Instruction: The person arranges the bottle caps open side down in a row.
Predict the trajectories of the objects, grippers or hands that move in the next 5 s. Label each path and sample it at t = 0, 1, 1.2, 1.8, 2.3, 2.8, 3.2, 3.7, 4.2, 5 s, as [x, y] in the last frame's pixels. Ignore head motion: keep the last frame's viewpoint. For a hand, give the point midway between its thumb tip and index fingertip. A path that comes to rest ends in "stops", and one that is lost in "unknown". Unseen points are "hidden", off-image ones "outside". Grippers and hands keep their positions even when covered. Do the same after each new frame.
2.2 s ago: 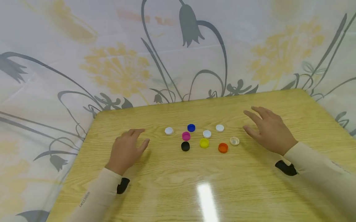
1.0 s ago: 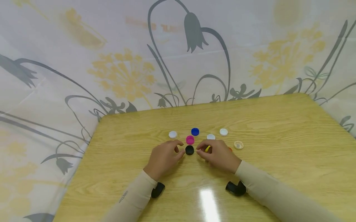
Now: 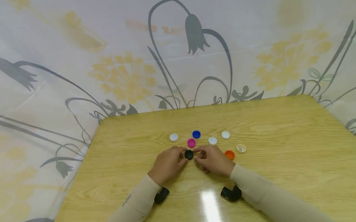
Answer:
black bottle cap: [189, 155] [188, 163] [189, 165] [190, 167] [190, 167] [190, 161] [187, 164] [186, 167] [186, 165] [185, 162]
left hand: [189, 155] [190, 163] [190, 166] [192, 168] [192, 167] [191, 163] [189, 165] [187, 168] stops
right hand: [194, 156] [194, 164] [194, 166] [195, 168] [194, 168] [193, 163] [190, 165] [189, 168] [189, 165] [189, 162]

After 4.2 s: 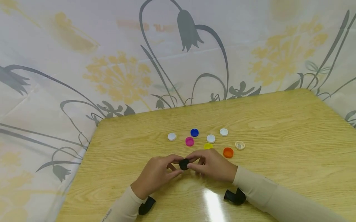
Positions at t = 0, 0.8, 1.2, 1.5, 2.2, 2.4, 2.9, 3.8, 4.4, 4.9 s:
black bottle cap: [184, 164] [183, 161] [183, 162] [183, 161] [183, 164] [183, 165] [183, 170] [184, 175] stops
left hand: [185, 166] [184, 165] [185, 163] [184, 160] [184, 165] [184, 166] [183, 171] [184, 176] stops
right hand: [187, 164] [187, 161] [187, 161] [187, 161] [187, 162] [186, 164] [186, 171] [188, 175] stops

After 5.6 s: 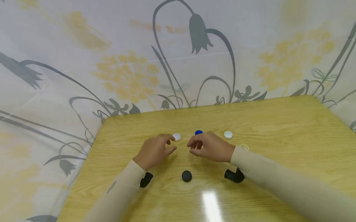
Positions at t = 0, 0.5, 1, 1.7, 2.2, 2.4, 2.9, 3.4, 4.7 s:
white bottle cap with green logo: [176, 137] [176, 137] [176, 136] [177, 136] [177, 136] [177, 133] [178, 126] [179, 125] [181, 125]
left hand: [177, 145] [177, 137] [177, 136] [177, 138] [177, 137] [177, 135] [178, 128] [180, 127] [183, 125]
right hand: [191, 150] [183, 138] [180, 135] [180, 139] [180, 138] [180, 135] [180, 128] [181, 128] [183, 124]

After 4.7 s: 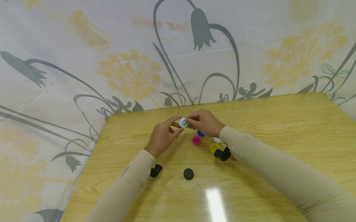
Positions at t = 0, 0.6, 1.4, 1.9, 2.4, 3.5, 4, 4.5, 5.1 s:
white bottle cap with green logo: [183, 123] [186, 124] [194, 142] [198, 154] [198, 161] [199, 171] stops
left hand: [185, 123] [187, 125] [196, 143] [199, 154] [199, 161] [201, 172] [201, 173] stops
right hand: [185, 122] [188, 123] [198, 142] [201, 155] [201, 162] [202, 172] [203, 173] stops

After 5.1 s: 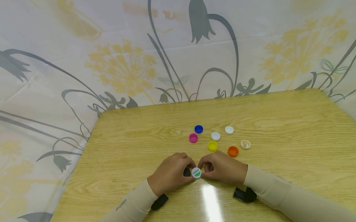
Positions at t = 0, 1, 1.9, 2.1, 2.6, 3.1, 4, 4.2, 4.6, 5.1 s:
pink bottle cap: [194, 138] [194, 138] [194, 138] [194, 138] [192, 139] [191, 137] [191, 130] [192, 128] stops
left hand: [197, 173] [193, 158] [192, 136] [192, 136] [192, 138] [194, 138] [193, 131] [192, 130] stops
right hand: [200, 174] [202, 159] [196, 139] [196, 139] [195, 141] [195, 138] [195, 130] [195, 129] stops

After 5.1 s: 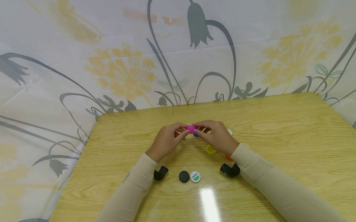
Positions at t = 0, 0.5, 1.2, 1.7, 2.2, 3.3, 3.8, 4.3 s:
pink bottle cap: [191, 129] [192, 130] [192, 128] [193, 131] [196, 144] [206, 166] [207, 171] [207, 173]
left hand: [191, 130] [193, 130] [192, 130] [194, 134] [197, 146] [206, 169] [207, 172] [206, 175]
right hand: [194, 129] [195, 127] [194, 130] [195, 134] [198, 146] [208, 169] [210, 174] [208, 177]

